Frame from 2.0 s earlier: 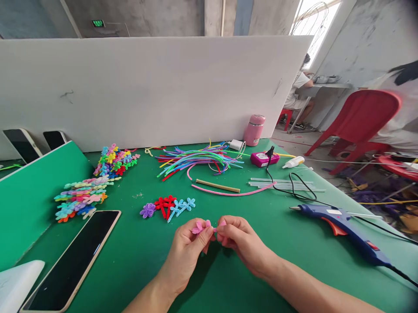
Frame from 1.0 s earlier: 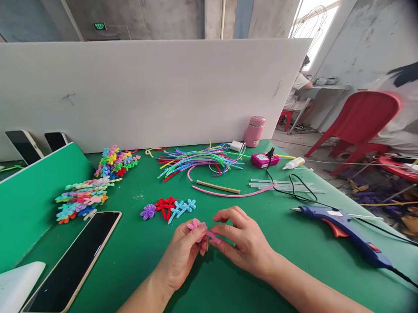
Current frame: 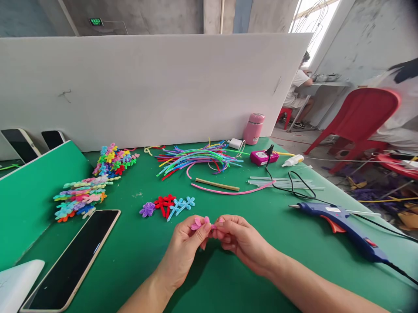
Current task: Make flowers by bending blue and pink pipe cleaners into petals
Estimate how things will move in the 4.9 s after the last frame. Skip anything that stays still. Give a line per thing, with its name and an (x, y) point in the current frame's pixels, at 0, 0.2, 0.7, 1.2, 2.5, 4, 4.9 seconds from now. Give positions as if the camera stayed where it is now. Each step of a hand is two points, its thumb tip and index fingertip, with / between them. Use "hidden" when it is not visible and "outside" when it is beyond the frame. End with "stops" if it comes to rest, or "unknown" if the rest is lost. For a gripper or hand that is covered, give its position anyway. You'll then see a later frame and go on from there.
pink pipe cleaner flower: (205, 223) (204, 223) (198, 224) (199, 226) (205, 231) (198, 231) (201, 229)
left hand: (211, 222)/(207, 237) (209, 222)/(205, 235) (203, 218)/(193, 234) (206, 221)/(196, 236) (205, 218)/(204, 240) (214, 228)/(206, 247) (207, 223)/(202, 239)
right hand: (215, 224)/(223, 235) (212, 225)/(218, 239) (213, 231)/(209, 223) (213, 232)/(213, 235) (214, 224)/(221, 241) (214, 228)/(224, 241) (216, 231)/(210, 227)

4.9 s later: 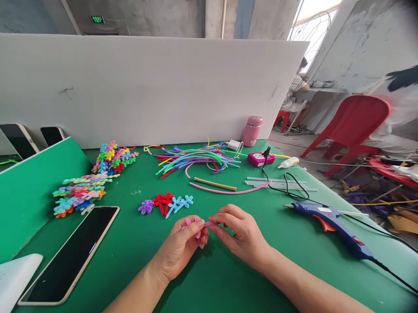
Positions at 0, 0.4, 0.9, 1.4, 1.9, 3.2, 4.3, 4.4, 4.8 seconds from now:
left hand: (205, 220)/(200, 234) (205, 220)/(199, 235) (207, 221)/(202, 233) (212, 224)/(208, 240) (203, 218)/(197, 231) (210, 223)/(208, 238) (206, 224)/(198, 238) (206, 224)/(199, 237) (203, 218)/(200, 230)
right hand: (213, 227)/(208, 223) (213, 227)/(209, 226) (213, 227)/(218, 238) (219, 227)/(227, 232) (213, 227)/(209, 217) (217, 224)/(224, 228) (215, 232)/(211, 218) (215, 232)/(212, 218) (221, 221)/(218, 203)

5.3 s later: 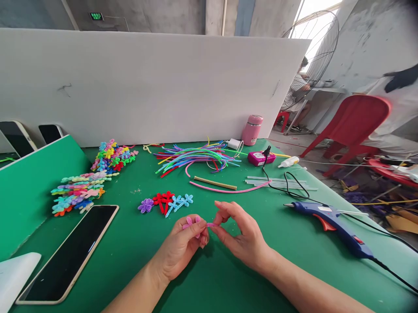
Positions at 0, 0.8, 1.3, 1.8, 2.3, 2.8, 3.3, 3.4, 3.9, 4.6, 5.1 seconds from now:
pink pipe cleaner flower: (197, 223) (197, 223) (197, 224) (194, 222) (193, 222) (194, 223) (187, 217) (191, 218) (195, 219) (194, 219) (195, 209)
left hand: (206, 220)/(202, 232) (207, 221)/(202, 234) (206, 221)/(200, 234) (205, 221)/(200, 234) (206, 221)/(200, 231) (206, 222)/(200, 232) (201, 217)/(196, 227) (201, 215)/(197, 224) (204, 217)/(200, 226) (204, 218)/(201, 227) (198, 211)/(202, 219)
right hand: (215, 225)/(215, 204) (216, 226)/(218, 199) (214, 229)/(216, 201) (212, 227)/(210, 203) (215, 226)/(212, 199) (215, 228)/(210, 201) (217, 224)/(210, 205) (221, 210)/(218, 194) (325, 157)/(327, 150) (315, 168)/(319, 151) (206, 214)/(209, 227)

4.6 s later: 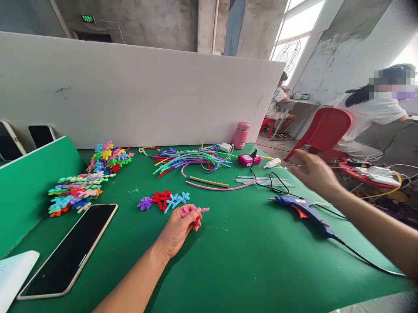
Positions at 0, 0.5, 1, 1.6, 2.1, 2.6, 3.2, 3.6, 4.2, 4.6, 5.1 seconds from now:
pink pipe cleaner flower: (193, 210) (193, 203) (196, 206) (203, 213) (208, 211) (207, 210) (204, 215) (205, 216) (203, 214) (203, 214) (201, 207)
left hand: (202, 209)/(199, 217) (196, 204)/(199, 210) (201, 207)/(202, 213) (209, 212)/(207, 224) (210, 216)/(212, 226) (206, 213)/(210, 225) (203, 208)/(204, 223) (205, 211)/(203, 226) (211, 215)/(207, 229) (213, 211)/(207, 227) (201, 215)/(198, 232)
right hand: (291, 167)/(294, 153) (203, 206)/(205, 219) (202, 215)/(207, 232) (207, 210)/(206, 215) (208, 208)/(211, 218) (210, 205)/(212, 216) (206, 214)/(208, 223) (208, 210)/(209, 215) (208, 206)/(207, 215) (206, 207)/(210, 217) (212, 199)/(208, 203)

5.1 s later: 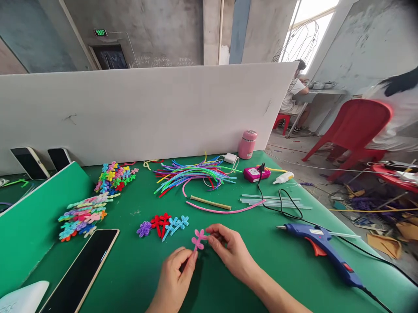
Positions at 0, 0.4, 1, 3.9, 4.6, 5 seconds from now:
pink pipe cleaner flower: (199, 240) (190, 226) stops
long pink pipe cleaner: (225, 212) (225, 212) (225, 212) (224, 214) (230, 213) (210, 225)
left hand: (197, 254)/(192, 274) (193, 246)/(190, 236) (201, 283)/(200, 256) unknown
right hand: (208, 237)/(205, 238) (211, 236)/(206, 238) (209, 242)/(204, 245) (236, 220)/(227, 216) (219, 217)/(205, 218) (251, 236)/(238, 236)

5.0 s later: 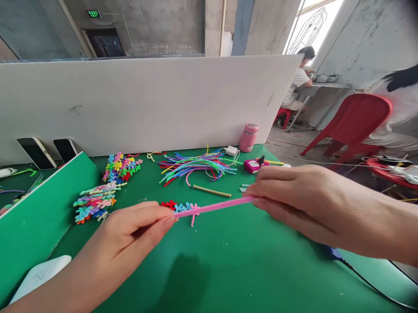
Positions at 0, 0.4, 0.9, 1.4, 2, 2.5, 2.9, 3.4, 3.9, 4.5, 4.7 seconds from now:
long pink pipe cleaner: (216, 207) (201, 236) (214, 162) (212, 177) (200, 177) (211, 183) (195, 184) (195, 186) (199, 184) (200, 181) (202, 181)
right hand: (255, 206)/(243, 210) (270, 227)/(268, 236) (207, 198)/(201, 205) (210, 205)/(208, 215) (194, 204)/(193, 210) (198, 208)/(196, 213) (195, 216)/(193, 219) (193, 221)/(191, 228) (195, 218)/(192, 225) (196, 215)/(193, 224) (199, 205)/(196, 204)

